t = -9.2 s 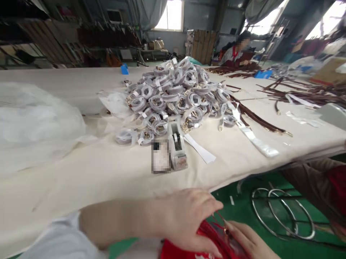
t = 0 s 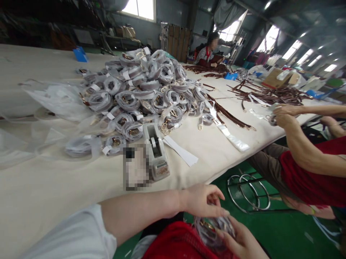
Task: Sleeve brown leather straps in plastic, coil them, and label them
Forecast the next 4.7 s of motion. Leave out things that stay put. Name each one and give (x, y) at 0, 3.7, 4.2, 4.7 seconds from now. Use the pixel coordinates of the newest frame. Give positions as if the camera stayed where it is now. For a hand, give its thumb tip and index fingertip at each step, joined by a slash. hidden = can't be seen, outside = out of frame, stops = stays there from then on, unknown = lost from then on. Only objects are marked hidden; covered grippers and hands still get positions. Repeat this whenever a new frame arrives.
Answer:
plastic-sleeved brown leather strap: (214, 229) outside outside outside
left hand: (228, 218)/(224, 200) (189, 236)/(190, 238) unknown

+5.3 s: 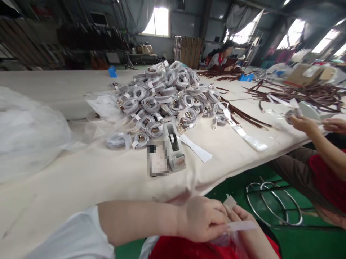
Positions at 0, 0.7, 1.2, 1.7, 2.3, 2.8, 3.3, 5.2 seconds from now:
plastic-sleeved brown leather strap: (227, 236) (219, 213) (214, 206) (214, 207) (211, 213) (204, 205) (206, 193) hidden
white paper label strip: (241, 226) (224, 199) (218, 199) (220, 205) (217, 205) (211, 197) (211, 188) hidden
left hand: (230, 235)/(228, 233) (218, 206)/(212, 210) (214, 203)/(212, 192) (219, 218)/(213, 203) (213, 216)/(211, 215) (212, 188)/(218, 189) (208, 181)/(213, 179) unknown
right hand: (226, 208)/(226, 220) (218, 197)/(216, 205) (216, 203)/(213, 202) (218, 205)/(216, 206) (214, 205)/(217, 213) (216, 206)/(209, 190) (209, 196)/(211, 187) (178, 153)/(179, 156)

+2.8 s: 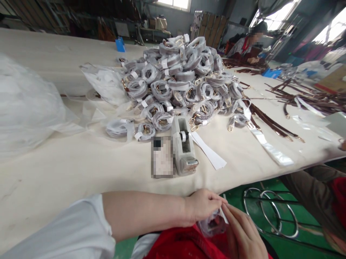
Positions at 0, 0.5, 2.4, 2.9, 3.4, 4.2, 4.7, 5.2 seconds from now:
plastic-sleeved brown leather strap: (212, 222) (219, 211) hidden hidden (220, 190) (222, 194) (223, 198) (224, 213)
white paper label strip: (223, 214) (226, 206) hidden hidden (225, 194) (224, 193) (224, 195) (228, 206)
piece of clear tape: hidden hidden (189, 159) (196, 173) (232, 212) hidden hidden hidden
left hand: (225, 204)/(231, 205) (223, 197)/(227, 194) unknown
right hand: (227, 225)/(221, 207) (222, 216)/(226, 205) (192, 158)/(191, 161) (197, 175)/(199, 182) (235, 220)/(228, 220) (225, 209)/(222, 214) (223, 221)/(218, 215) (249, 239)/(248, 204)

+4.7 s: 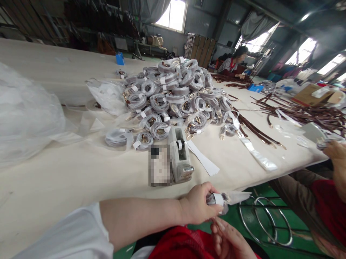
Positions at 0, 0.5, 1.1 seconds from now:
plastic-sleeved brown leather strap: (217, 202) (219, 218) (223, 233)
white paper label strip: (218, 199) (222, 210) (224, 223)
left hand: (221, 211)/(218, 196) (227, 228)/(222, 208) (222, 226)/(224, 218)
right hand: (218, 224)/(214, 220) (241, 240)/(239, 206) (227, 242)/(226, 210)

